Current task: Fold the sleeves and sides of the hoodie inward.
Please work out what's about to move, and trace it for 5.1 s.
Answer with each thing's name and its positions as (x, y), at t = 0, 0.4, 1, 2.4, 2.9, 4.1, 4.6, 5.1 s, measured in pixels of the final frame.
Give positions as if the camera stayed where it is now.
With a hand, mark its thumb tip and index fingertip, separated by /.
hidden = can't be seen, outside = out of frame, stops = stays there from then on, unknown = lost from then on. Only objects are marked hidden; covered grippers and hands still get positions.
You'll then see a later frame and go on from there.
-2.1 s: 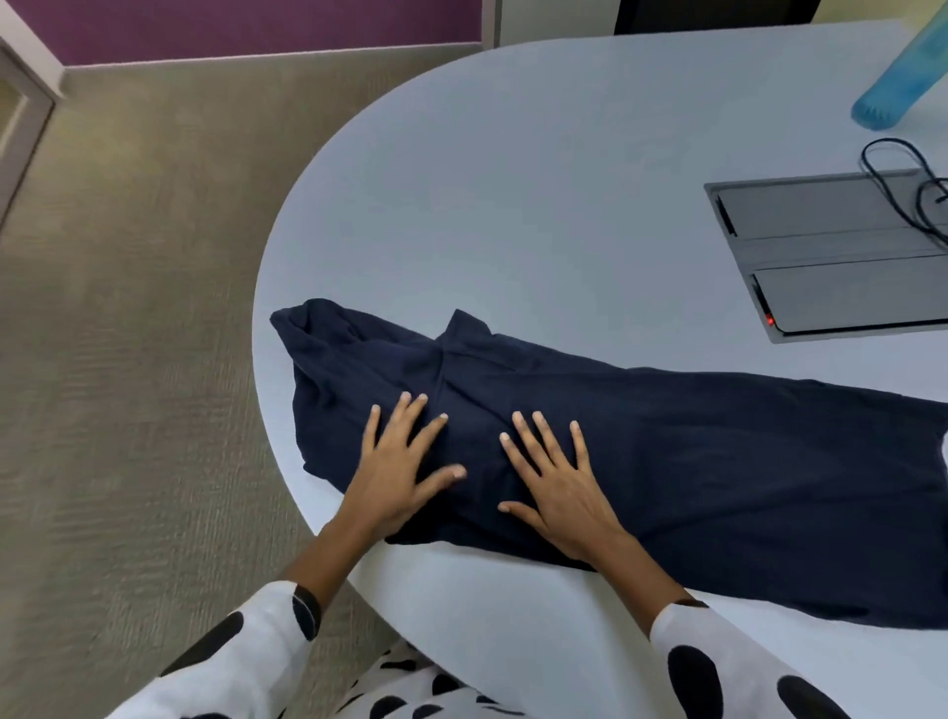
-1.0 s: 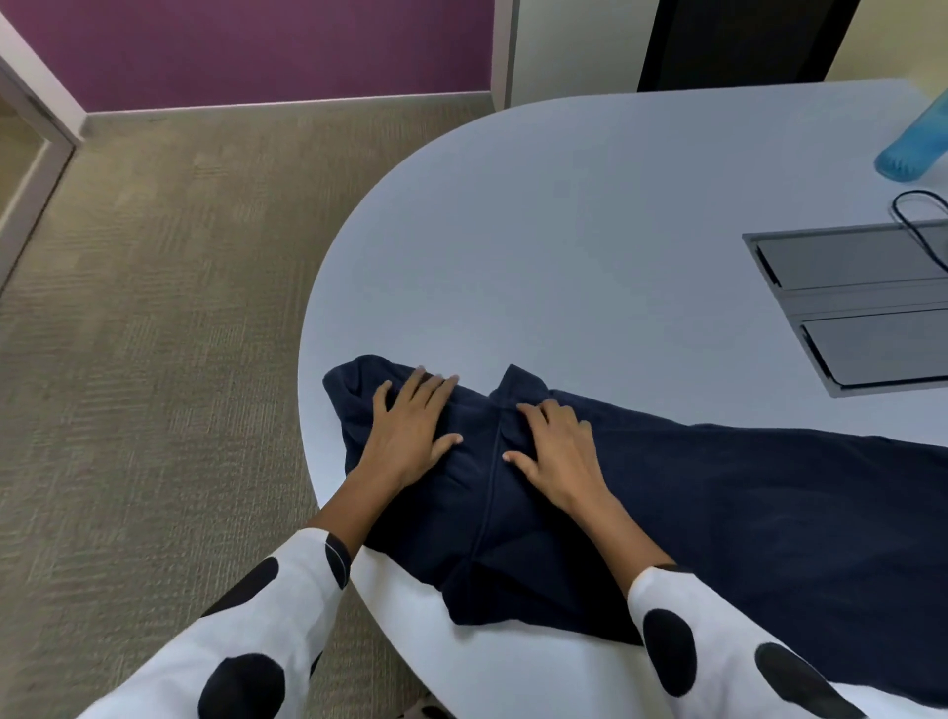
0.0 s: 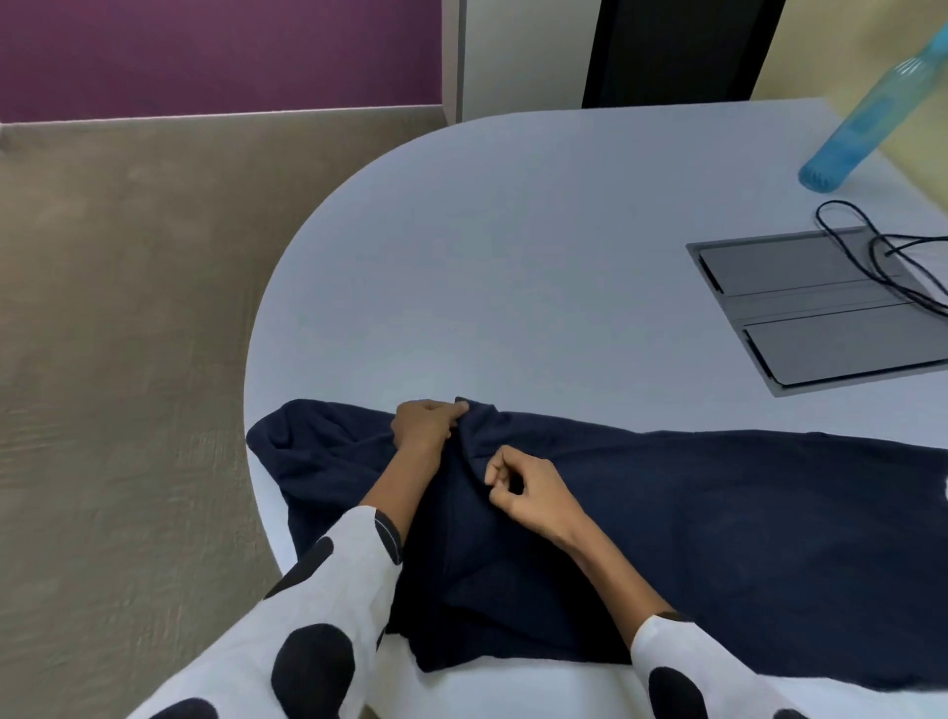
navy blue hoodie: (630, 541) (629, 541) (626, 552) (638, 548) (735, 605) (775, 577) (776, 585) (867, 662)
left hand: (459, 405)/(455, 417) (470, 393)/(459, 424) (453, 436)/(456, 438) (319, 505)/(307, 481) (501, 478)/(479, 454) (512, 479)/(517, 455) (473, 469)/(428, 470) (743, 490)/(711, 482)
right hand: (498, 491)/(489, 484) (498, 490)/(480, 481) (538, 481)/(522, 478) (490, 494)/(496, 444) (470, 559)/(478, 446) (599, 555)/(605, 503) (633, 505)/(619, 493) (682, 541)/(679, 466)

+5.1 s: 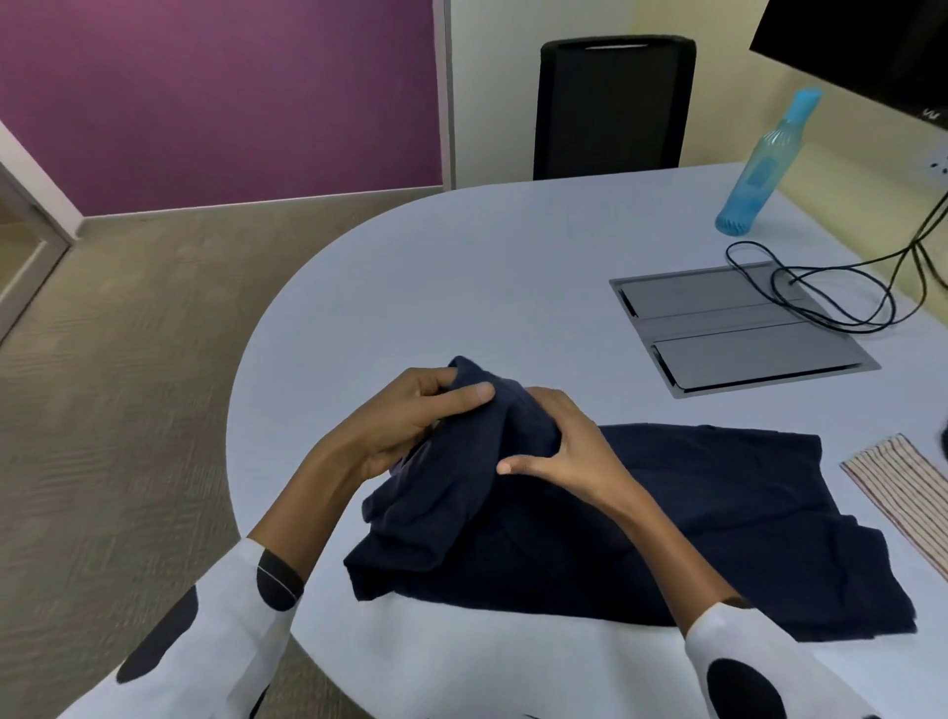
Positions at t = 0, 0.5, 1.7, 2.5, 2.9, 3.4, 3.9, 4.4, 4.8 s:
navy blue hoodie: (607, 526) (643, 506) (714, 530) (688, 524) stops
left hand: (487, 388)/(499, 401) (558, 392)/(560, 369) (645, 458)/(646, 425) (580, 428)/(559, 399) (591, 464)/(557, 416) (585, 455)/(555, 419) (635, 544)/(599, 513) (606, 589)/(616, 530) (642, 597)/(647, 547)
right hand: (499, 457)/(509, 410) (646, 375)/(636, 375) (892, 506)/(868, 502) (666, 435)/(667, 450) (692, 478)/(710, 483) (691, 462)/(701, 472) (699, 570)/(700, 512) (777, 496)/(745, 462) (770, 505)/(783, 471)

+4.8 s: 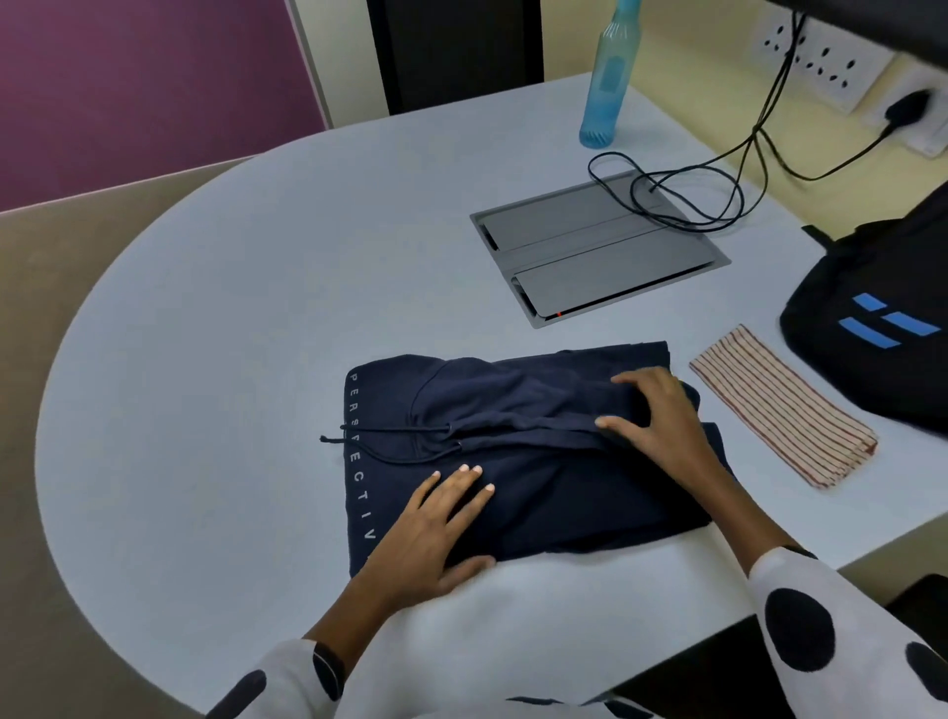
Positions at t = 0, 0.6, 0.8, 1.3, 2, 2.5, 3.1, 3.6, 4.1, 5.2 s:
navy blue hoodie: (526, 452) (529, 453) (532, 449) (559, 453) (565, 436) (554, 443) (531, 450) (533, 456) (540, 450) (541, 455)
left hand: (482, 538)/(488, 487) (444, 439)/(440, 433) (496, 419)/(494, 406) (647, 356)/(624, 318) (643, 274)/(644, 273) (633, 331)/(627, 308) (518, 460)/(488, 412) (462, 487)/(470, 432) (440, 418)/(445, 396) (456, 436)/(460, 425)
right hand: (604, 420)/(614, 384) (698, 469)/(670, 430) (679, 443)/(671, 421) (643, 317)/(639, 311) (686, 410)/(673, 433) (687, 445)/(696, 454) (562, 387)/(600, 350) (560, 387)/(599, 350) (534, 399)/(551, 387) (604, 373)/(599, 375)

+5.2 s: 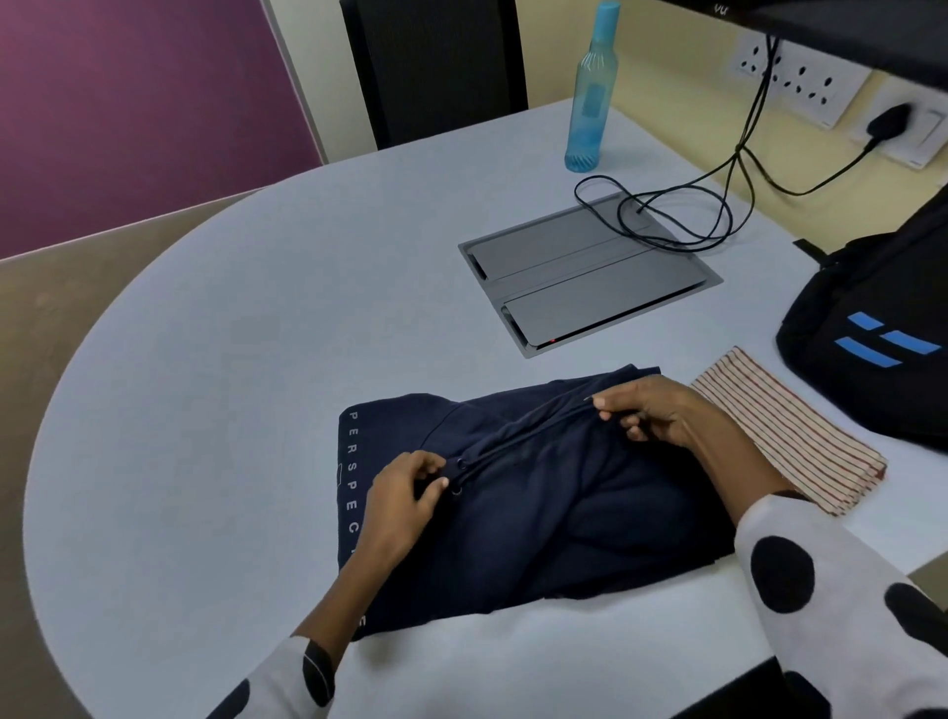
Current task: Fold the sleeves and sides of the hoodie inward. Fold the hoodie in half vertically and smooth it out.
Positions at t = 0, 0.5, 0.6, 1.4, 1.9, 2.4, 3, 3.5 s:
navy blue hoodie: (533, 497) (528, 496) (529, 489) (518, 468) (500, 464) (500, 481) (486, 511) (457, 533)
left hand: (445, 480)/(448, 469) (488, 494)/(468, 442) (511, 531)/(477, 444) (454, 533)/(442, 500) (362, 493)/(362, 438) (332, 584)/(353, 532) (329, 561)/(345, 548) (331, 535)/(341, 518)
right hand: (595, 407)/(590, 409) (541, 456)/(552, 425) (500, 514)/(515, 459) (567, 460)/(581, 411) (363, 614)/(420, 554) (485, 669)/(475, 620) outside/(474, 685) (545, 706)/(577, 696)

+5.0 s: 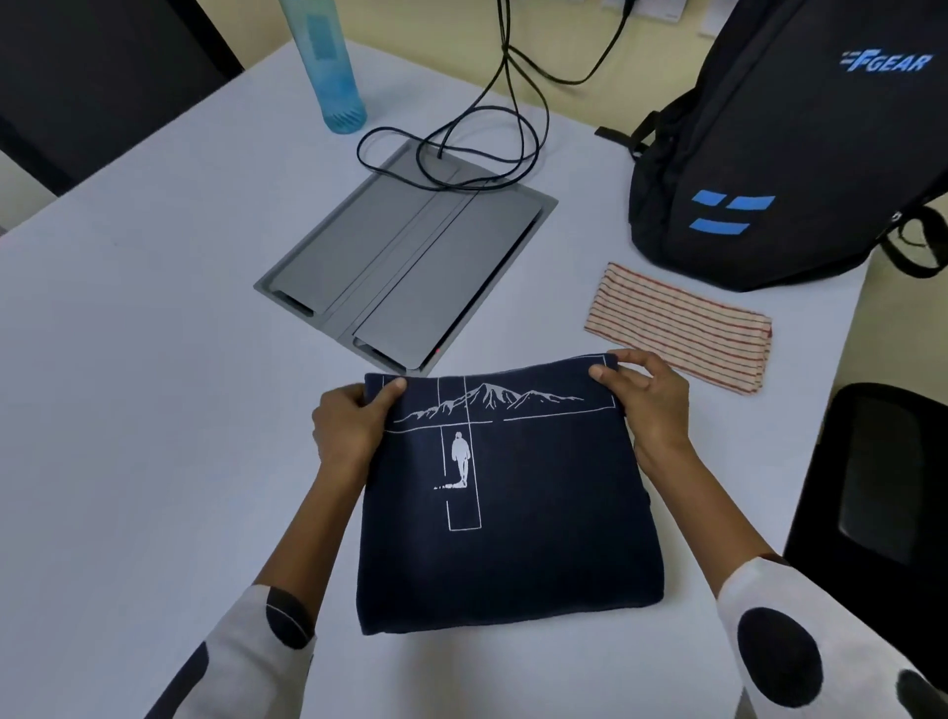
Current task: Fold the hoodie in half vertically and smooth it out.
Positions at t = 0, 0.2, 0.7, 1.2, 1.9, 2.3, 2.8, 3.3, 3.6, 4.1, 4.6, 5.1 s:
navy blue hoodie: (507, 497) (499, 485) (495, 485) (494, 485) (477, 618) (462, 619) (430, 662) outside (528, 659) (536, 639) (535, 553) (568, 601)
left hand: (399, 376)/(389, 412) (396, 373)/(385, 404) (489, 463)/(475, 403) (491, 428)/(458, 383) (436, 544)/(394, 463) (414, 682)/(367, 568) (274, 696)/(322, 648) (318, 691)/(284, 583) (491, 626)/(451, 538) (538, 680)/(426, 540) (546, 581)/(414, 493) (564, 702)/(456, 545)
right hand: (592, 371)/(608, 356) (573, 367)/(590, 358) (479, 452)/(481, 400) (502, 389)/(538, 354) (542, 573)/(600, 502) outside/(465, 564) (428, 683)/(412, 576) (429, 682)/(419, 558) (578, 529)/(571, 473) (453, 581)/(443, 514) (441, 502)/(429, 442) (543, 662)/(522, 556)

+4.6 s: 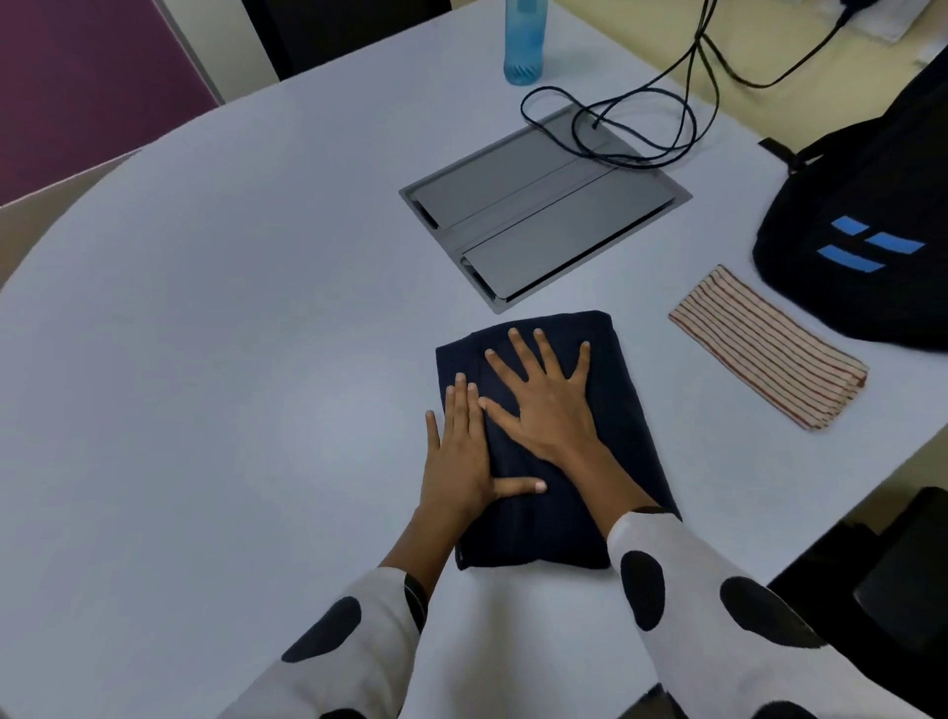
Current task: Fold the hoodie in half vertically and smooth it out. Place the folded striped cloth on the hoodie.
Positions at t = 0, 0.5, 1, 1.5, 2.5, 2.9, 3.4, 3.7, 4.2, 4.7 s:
navy blue hoodie: (551, 437) (560, 466) (589, 446) (652, 400) (663, 408) stops
folded red-striped cream cloth: (767, 347) (767, 347) (767, 347) (775, 344) (760, 311) (636, 336) (650, 372) (643, 377) (656, 376) (677, 386)
left hand: (549, 483)/(469, 382) (527, 580)/(487, 433) (560, 559)/(527, 425) (597, 507)/(567, 383) (555, 473)/(565, 373) (558, 435)/(563, 369) (687, 454)/(623, 345) (681, 463)/(609, 353) (713, 455)/(613, 341) (779, 343)/(789, 227)
right hand: (488, 396)/(495, 351) (522, 547)/(536, 465) (604, 518)/(598, 427) (752, 362)/(744, 338) (772, 287)/(762, 274) (663, 332)/(647, 322) (673, 378)/(684, 358) (657, 406)/(671, 336) (659, 443)/(657, 347) (786, 330)/(795, 244)

